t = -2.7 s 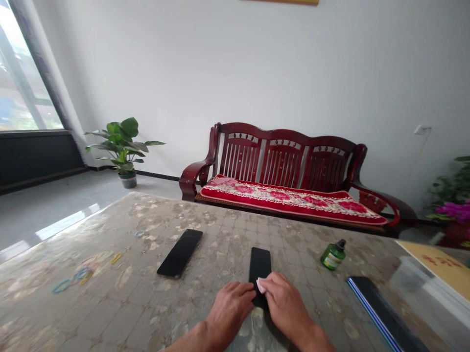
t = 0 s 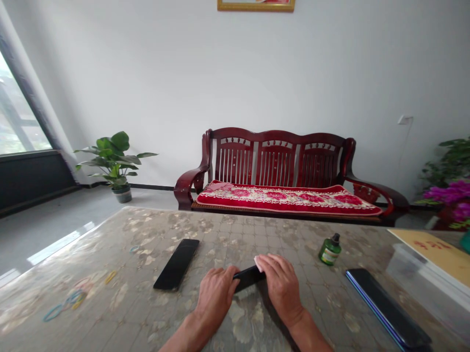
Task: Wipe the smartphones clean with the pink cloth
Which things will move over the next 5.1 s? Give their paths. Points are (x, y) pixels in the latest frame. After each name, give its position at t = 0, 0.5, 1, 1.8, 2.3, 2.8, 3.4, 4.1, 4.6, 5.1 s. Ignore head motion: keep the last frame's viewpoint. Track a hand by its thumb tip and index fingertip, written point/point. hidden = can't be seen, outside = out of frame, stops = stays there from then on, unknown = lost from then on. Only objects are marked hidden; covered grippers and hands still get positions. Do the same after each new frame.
dark blue smartphone: (245, 279) (248, 275) (252, 267) (253, 266) (252, 269) (248, 280) (245, 276) (241, 278) (245, 276) (248, 277)
small pink cloth: (259, 263) (267, 257) (268, 251) (270, 257) (263, 254) (239, 272) (254, 266) (240, 273) (267, 256) (272, 252)
left hand: (235, 280)/(238, 279) (252, 276)/(252, 274) (252, 267)/(250, 270) (250, 262)/(248, 258) (247, 264)/(246, 255) (235, 277)/(237, 280) (230, 282)/(231, 281) (231, 282)/(233, 280) (229, 281)/(230, 280) (231, 286)/(234, 283)
right hand: (263, 271)/(254, 260) (272, 264)/(266, 255) (272, 260)/(268, 249) (267, 261)/(265, 252) (264, 260)/(257, 249) (246, 280)/(234, 266) (261, 273)/(249, 262) (250, 279)/(237, 268) (272, 259)/(267, 254) (273, 253)/(270, 246)

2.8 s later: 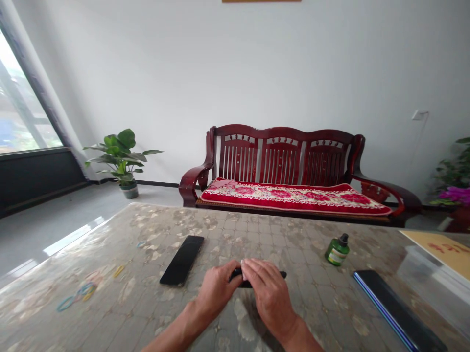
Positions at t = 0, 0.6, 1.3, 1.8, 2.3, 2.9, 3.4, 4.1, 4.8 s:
dark blue smartphone: (253, 279) (249, 274) (246, 276) (250, 274) (252, 275) (258, 290) (264, 290) stops
small pink cloth: (245, 271) (259, 264) (246, 271) (272, 254) (277, 250) (270, 252) (264, 246) (259, 245) (263, 268)
left hand: (240, 274)/(241, 278) (235, 279)/(236, 278) (236, 279)/(238, 278) (233, 278)/(235, 278) (236, 283)/(239, 281) (246, 318)/(262, 297) (258, 329)/(269, 308) (259, 327)/(270, 309) (263, 325)/(270, 300)
right hand: (251, 279)/(239, 264) (266, 272)/(254, 260) (255, 277)/(242, 266) (277, 258)/(271, 252) (278, 252)/(275, 245) (272, 252)/(269, 247) (264, 242)/(261, 240) (262, 245)/(258, 241) (269, 274)/(259, 270)

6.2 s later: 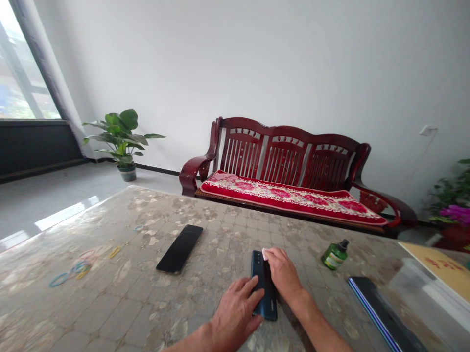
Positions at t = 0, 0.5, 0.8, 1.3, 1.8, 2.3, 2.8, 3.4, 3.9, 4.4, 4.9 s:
small pink cloth: (265, 253) (260, 255) (256, 266) (255, 269) (258, 277) (265, 254) (267, 261) (269, 264) (261, 279) (257, 283) (264, 280)
left hand: (261, 320)/(265, 295) (260, 320)/(266, 295) (261, 320)/(266, 296) (260, 318)/(266, 296) (260, 316)/(263, 298) (259, 316)/(260, 301) (258, 314)/(260, 301) (257, 314)/(260, 301) (257, 313)/(260, 301) (256, 313)/(261, 301) (256, 313)/(258, 306)
right hand: (269, 258)/(256, 250) (258, 261)/(253, 255) (261, 270)/(253, 272) (260, 273)/(253, 280) (266, 281)/(257, 288) (258, 262)/(259, 251) (265, 265)/(262, 260) (268, 267)/(263, 268) (266, 282)/(259, 291) (262, 285)/(256, 296) (267, 283)/(262, 291)

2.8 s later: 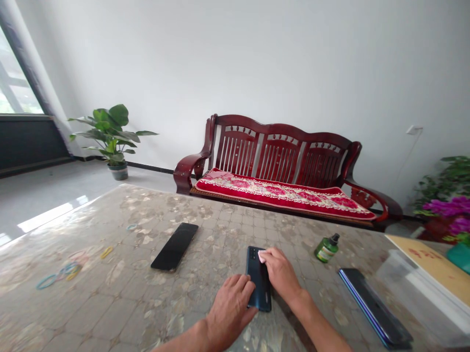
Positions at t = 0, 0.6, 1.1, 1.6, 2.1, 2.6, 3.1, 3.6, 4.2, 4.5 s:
dark blue smartphone: (258, 278) (259, 278) (257, 278) (257, 276) (256, 277) (258, 277) (259, 278) (251, 266) (251, 282) (254, 282)
small pink cloth: (262, 256) (264, 259) (255, 275) (252, 278) (259, 275) (264, 281) (278, 269) (279, 268) (267, 256) (261, 252)
left hand: (253, 308)/(255, 296) (252, 308)/(255, 295) (252, 307)/(255, 296) (251, 307)/(256, 295) (251, 307)/(253, 300) (236, 274)/(254, 264) (245, 273)/(270, 264) (237, 275)/(243, 255) (235, 321)/(245, 282) (239, 317)/(252, 291)
right hand: (259, 260)/(257, 256) (262, 263)/(258, 264) (261, 277)/(254, 285) (257, 280)/(251, 291) (262, 278)/(256, 286) (267, 284)/(259, 280) (280, 272)/(274, 269) (281, 271)/(276, 265) (270, 259)/(265, 256) (266, 256)/(259, 253)

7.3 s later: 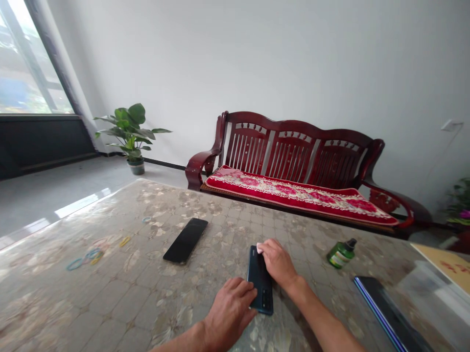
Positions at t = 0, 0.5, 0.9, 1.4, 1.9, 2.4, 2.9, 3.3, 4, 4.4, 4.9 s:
dark blue smartphone: (260, 279) (259, 278) (259, 278) (261, 277) (255, 269) (245, 262) (249, 260) (248, 261) (247, 261) (247, 260) (250, 258)
small pink cloth: (259, 247) (258, 245) (252, 237) (258, 235) (268, 231) (261, 241) (242, 259) (265, 247) (254, 251) (267, 245) (275, 243)
left hand: (256, 311)/(257, 303) (250, 306)/(256, 289) (248, 306)/(251, 285) (249, 303)/(256, 282) (242, 277)/(245, 259) (232, 260)/(234, 252) (233, 263)/(237, 257) (232, 261)/(235, 254) (230, 260)/(233, 254) (230, 259)/(232, 253) (232, 258)/(240, 248)
right hand: (253, 257)/(254, 247) (263, 248)/(256, 246) (257, 238)/(251, 240) (263, 233)/(258, 234) (274, 232)/(268, 230) (267, 245)/(260, 240) (246, 261)/(239, 251) (269, 250)/(262, 243) (258, 253)/(250, 246) (269, 248)/(264, 240) (275, 244)/(270, 241)

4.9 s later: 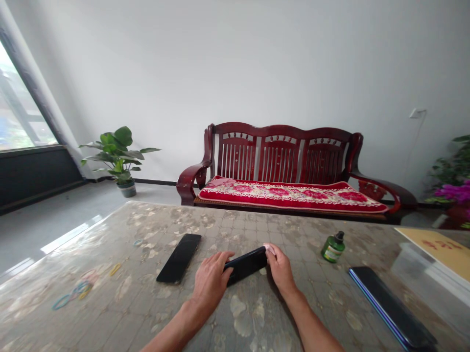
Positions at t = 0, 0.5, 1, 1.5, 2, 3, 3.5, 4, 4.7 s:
small pink cloth: (268, 247) (267, 246) (262, 246) (254, 244) (257, 241) (256, 246) (237, 268) (246, 267) (255, 257)
left hand: (227, 269)/(234, 257) (245, 261)/(247, 259) (246, 249)/(247, 251) (246, 250)/(248, 251) (244, 249)/(246, 249) (237, 254)/(240, 246) (231, 274)/(226, 280) (232, 279)/(227, 288) (231, 279)/(226, 288)
right hand: (267, 248)/(263, 246) (266, 247)/(261, 243) (264, 248)/(259, 241) (258, 249)/(251, 239) (259, 247)/(252, 236) (255, 248)/(248, 241) (240, 270)/(232, 262) (250, 270)/(242, 261) (260, 260)/(252, 252)

